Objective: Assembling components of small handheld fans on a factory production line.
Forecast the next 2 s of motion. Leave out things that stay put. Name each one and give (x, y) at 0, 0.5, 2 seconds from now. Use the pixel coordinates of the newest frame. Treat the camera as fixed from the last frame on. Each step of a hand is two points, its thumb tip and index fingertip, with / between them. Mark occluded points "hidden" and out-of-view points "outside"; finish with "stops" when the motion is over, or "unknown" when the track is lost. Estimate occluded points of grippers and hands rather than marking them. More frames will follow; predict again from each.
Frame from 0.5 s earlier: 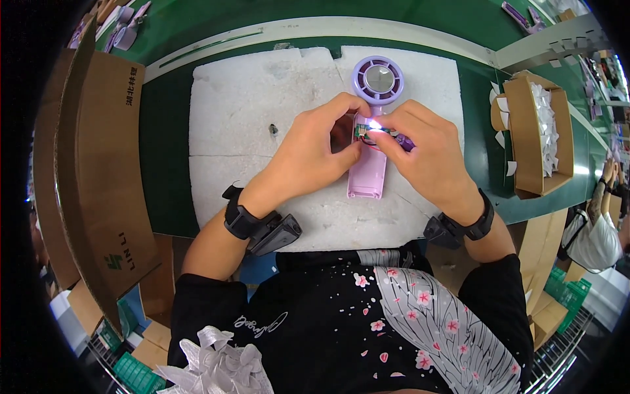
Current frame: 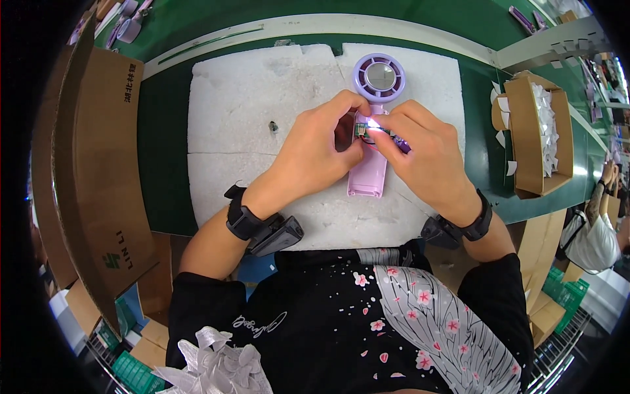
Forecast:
pink and purple handheld fan: (372, 122) (373, 123) (352, 101)
purple battery pack with wires: (402, 145) (409, 130) (406, 91)
small green circuit board: (363, 130) hidden (346, 105)
left hand: (353, 145)/(363, 115) (352, 132)/(375, 121) (342, 115)/(353, 88)
right hand: (378, 137)/(381, 125) (379, 135)/(392, 132) (446, 73)/(378, 78)

